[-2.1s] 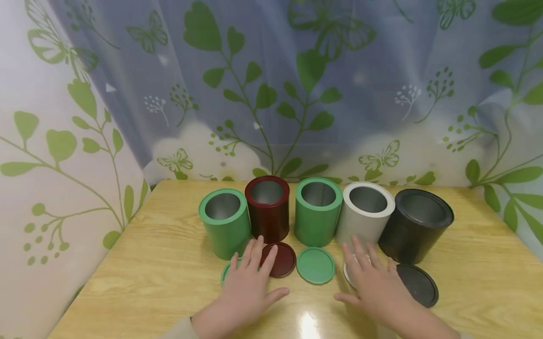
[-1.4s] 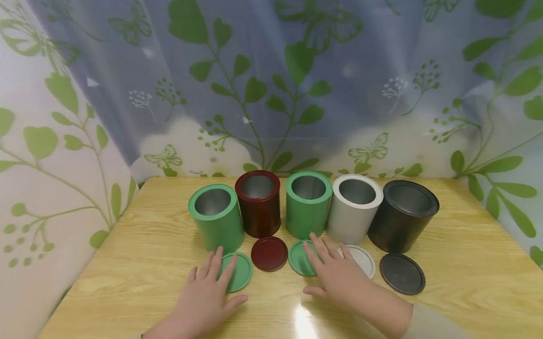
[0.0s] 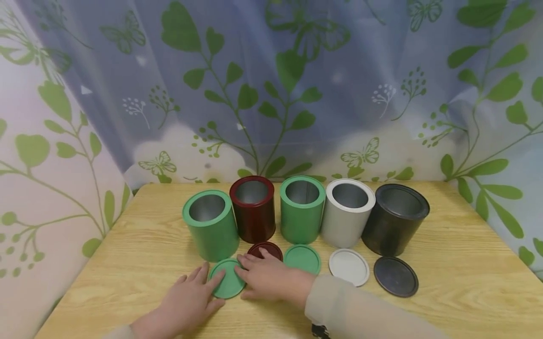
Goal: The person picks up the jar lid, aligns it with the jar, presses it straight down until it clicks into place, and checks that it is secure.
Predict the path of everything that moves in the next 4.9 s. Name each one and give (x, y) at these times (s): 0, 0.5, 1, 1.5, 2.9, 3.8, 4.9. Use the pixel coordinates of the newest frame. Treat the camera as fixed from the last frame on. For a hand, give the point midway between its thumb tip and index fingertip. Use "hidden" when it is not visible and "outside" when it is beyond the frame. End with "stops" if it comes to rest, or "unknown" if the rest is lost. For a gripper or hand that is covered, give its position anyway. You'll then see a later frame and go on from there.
green round lid: (227, 279) (228, 280) (228, 282) (228, 277) (222, 247) (212, 215) (210, 206)
left hand: (227, 279) (227, 284) (230, 284) (230, 281) (226, 255) (215, 223) (209, 213)
right hand: (240, 276) (236, 279) (235, 279) (235, 277) (231, 250) (221, 219) (216, 208)

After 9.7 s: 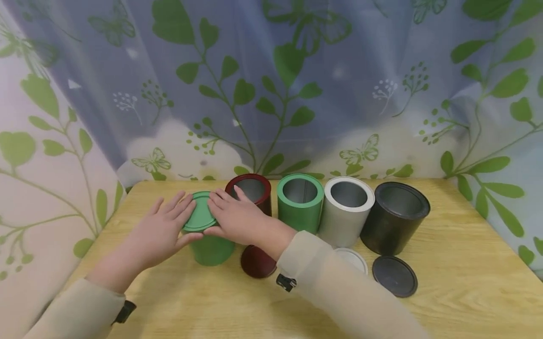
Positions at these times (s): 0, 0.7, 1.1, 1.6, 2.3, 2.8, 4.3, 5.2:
left hand: (204, 216) (202, 218) (205, 220) (214, 216) (210, 219) (208, 220) (194, 229) (214, 216)

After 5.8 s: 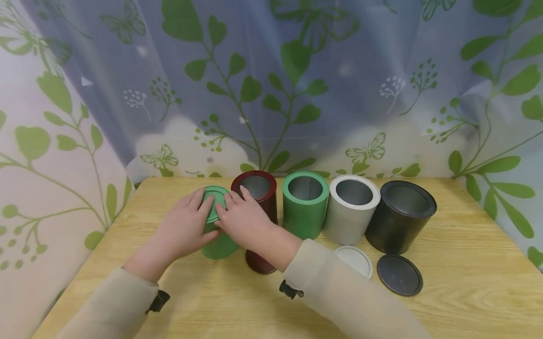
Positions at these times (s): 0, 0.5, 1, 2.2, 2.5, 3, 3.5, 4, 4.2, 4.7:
dark red round lid: (263, 258) (263, 258) (263, 258) (263, 258) (263, 258) (264, 255) (265, 256) (264, 254) (264, 246) (263, 236)
left hand: (221, 211) (211, 215) (210, 219) (238, 243) (253, 256) (260, 258) (266, 257) (267, 257) (266, 253) (265, 243)
right hand: (220, 213) (220, 214) (222, 214) (264, 242) (269, 247) (272, 251) (271, 252) (271, 251) (271, 247) (272, 239)

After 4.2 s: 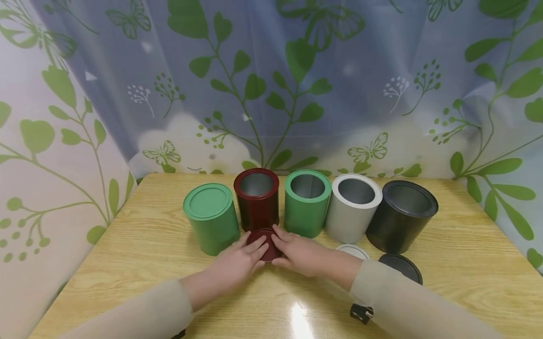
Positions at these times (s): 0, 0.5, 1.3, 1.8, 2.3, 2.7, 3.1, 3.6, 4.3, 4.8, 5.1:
dark red round lid: (266, 244) (265, 233) (262, 197) (260, 185) stops
left hand: (268, 250) (267, 241) (267, 205) (262, 193) (259, 187) stops
right hand: (273, 244) (274, 236) (272, 199) (266, 188) (262, 183) (261, 184) unknown

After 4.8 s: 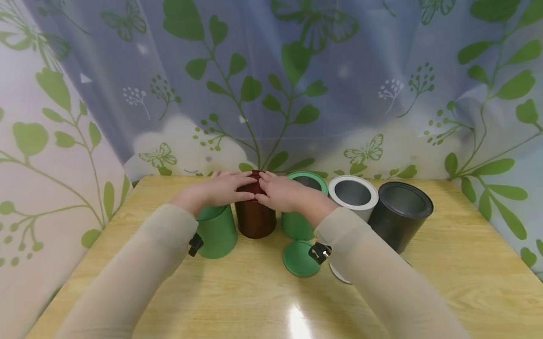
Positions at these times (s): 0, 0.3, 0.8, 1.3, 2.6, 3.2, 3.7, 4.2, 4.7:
right hand: (257, 186) (257, 186) (257, 186) (261, 192) (259, 200) (261, 198) (262, 193) stops

